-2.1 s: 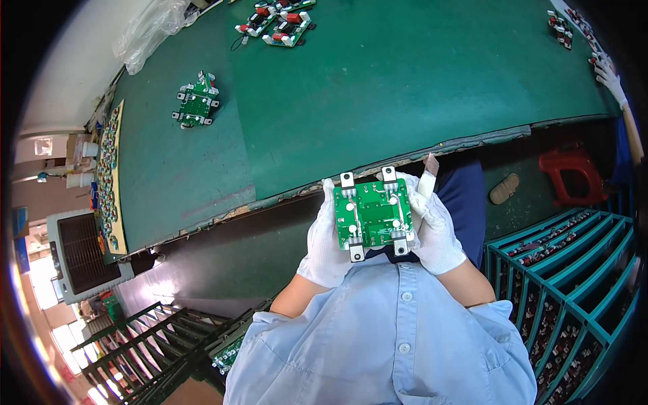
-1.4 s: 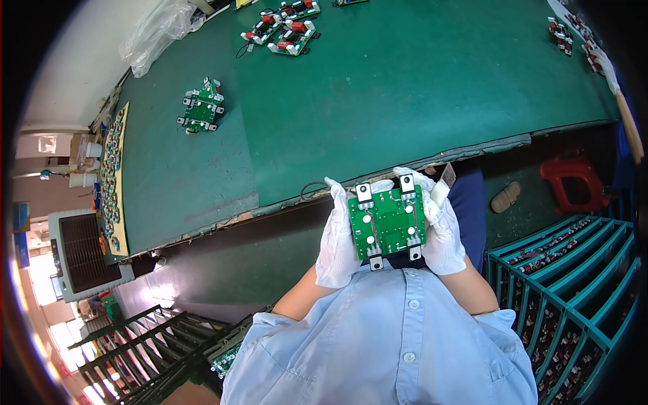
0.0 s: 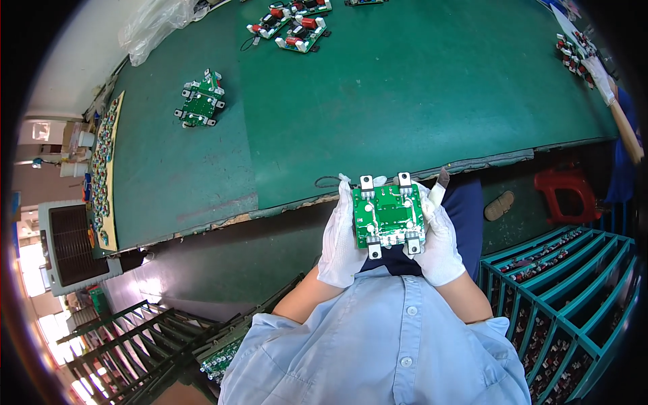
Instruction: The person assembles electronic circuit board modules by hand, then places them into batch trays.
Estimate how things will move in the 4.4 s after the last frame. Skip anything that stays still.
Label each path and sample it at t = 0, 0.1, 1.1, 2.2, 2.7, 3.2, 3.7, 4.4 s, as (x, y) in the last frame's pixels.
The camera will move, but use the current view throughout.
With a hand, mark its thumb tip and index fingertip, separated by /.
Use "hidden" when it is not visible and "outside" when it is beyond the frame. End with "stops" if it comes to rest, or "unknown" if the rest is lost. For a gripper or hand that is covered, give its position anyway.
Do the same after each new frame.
green circuit board with four metal tabs: (389, 216) (387, 216) (381, 219) (383, 269) (357, 226) stops
small blade with white taped handle: (438, 188) (438, 189) (433, 192) (420, 207) (401, 210) (383, 214) stops
left hand: (345, 186)/(377, 184) (342, 186)/(377, 183) (357, 216)/(349, 184) (364, 268)/(351, 235) (339, 221)/(340, 209) stops
right hand: (424, 196)/(408, 184) (423, 199)/(406, 184) (415, 195)/(400, 175) (423, 214)/(425, 201) (406, 215)/(406, 204) (391, 222)/(398, 208) stops

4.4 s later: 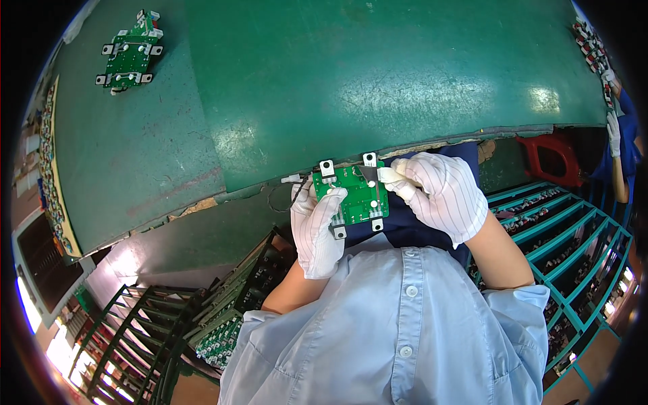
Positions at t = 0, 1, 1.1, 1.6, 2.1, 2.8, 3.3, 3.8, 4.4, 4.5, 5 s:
green circuit board with four metal tabs: (351, 195) (354, 193) (358, 191) (365, 189) (366, 191) (363, 193) (361, 193) (359, 191) (357, 187) (354, 188) (348, 176)
small blade with white taped handle: (383, 174) (405, 155) (397, 158) (340, 141) (339, 147) (344, 151) (339, 151) (339, 152) (426, 126) (434, 150) (447, 205)
left hand: (334, 190)/(331, 170) (339, 187)/(336, 167) (341, 185)/(340, 165) (349, 187)/(350, 165) (348, 188)/(352, 175) (347, 190)/(348, 174) (345, 188)/(339, 165) (342, 187)/(337, 165) (340, 182)/(336, 160) (338, 183)/(334, 159) (331, 183)/(320, 159)
right hand: (392, 185)/(402, 168) (413, 171)/(419, 151) (409, 171)/(413, 151) (353, 140)/(340, 123) (343, 148)/(349, 128) (350, 152)/(358, 131) (347, 152)/(357, 134) (346, 151)/(357, 133) (392, 151)/(420, 101) (403, 174)/(438, 120) (440, 214)/(435, 201)

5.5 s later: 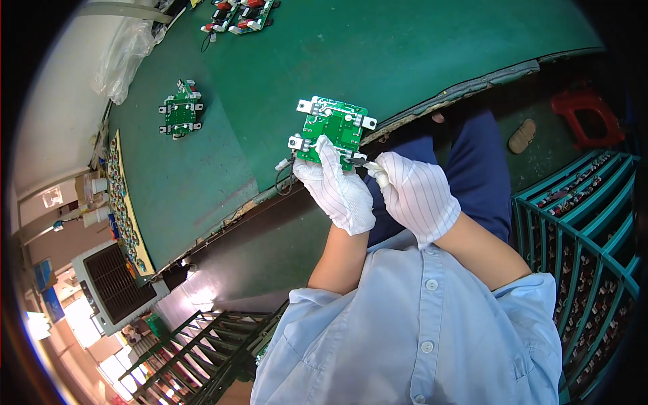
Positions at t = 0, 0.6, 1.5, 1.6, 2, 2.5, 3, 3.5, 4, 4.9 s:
green circuit board with four metal tabs: (332, 133) (332, 137) (332, 152) (331, 154) (330, 151) (330, 151) (331, 131) (306, 129) (207, 112) (220, 112)
small blade with white taped handle: (371, 166) (375, 154) (376, 158) (374, 158) (375, 149) (376, 148) (394, 141) hidden hidden (229, 89)
left hand: (329, 147)/(304, 133) (338, 152)/(317, 141) (331, 168)/(316, 150) (325, 169)/(309, 156) (322, 167)/(308, 157) (319, 165)/(306, 156) (264, 157)/(299, 133) (295, 145)/(276, 120) (207, 128)/(189, 125) (227, 117)/(194, 121)
right hand: (381, 170)/(385, 167) (383, 160)/(389, 159) (376, 167)/(380, 136) (376, 167)/(380, 138) (375, 159)/(375, 137) (379, 156)/(378, 138) (396, 147)/(387, 136) (437, 138)/(424, 134) (425, 132)/(419, 118) (221, 98)/(213, 70)

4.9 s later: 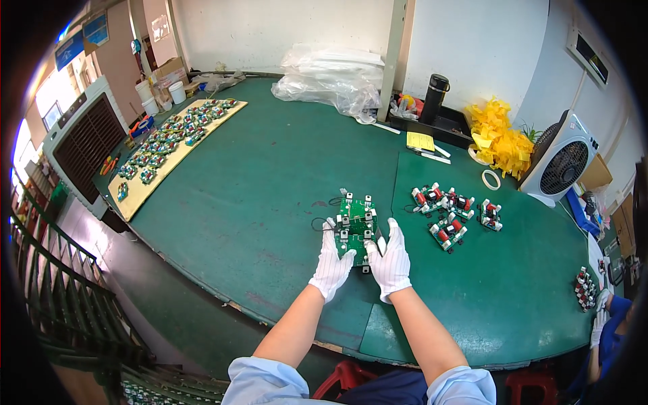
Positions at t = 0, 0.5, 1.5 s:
small blade with white taped handle: (382, 244) (370, 253) (386, 250)
right hand: (371, 242)/(389, 219) (361, 254)/(377, 238) (380, 251)/(388, 241)

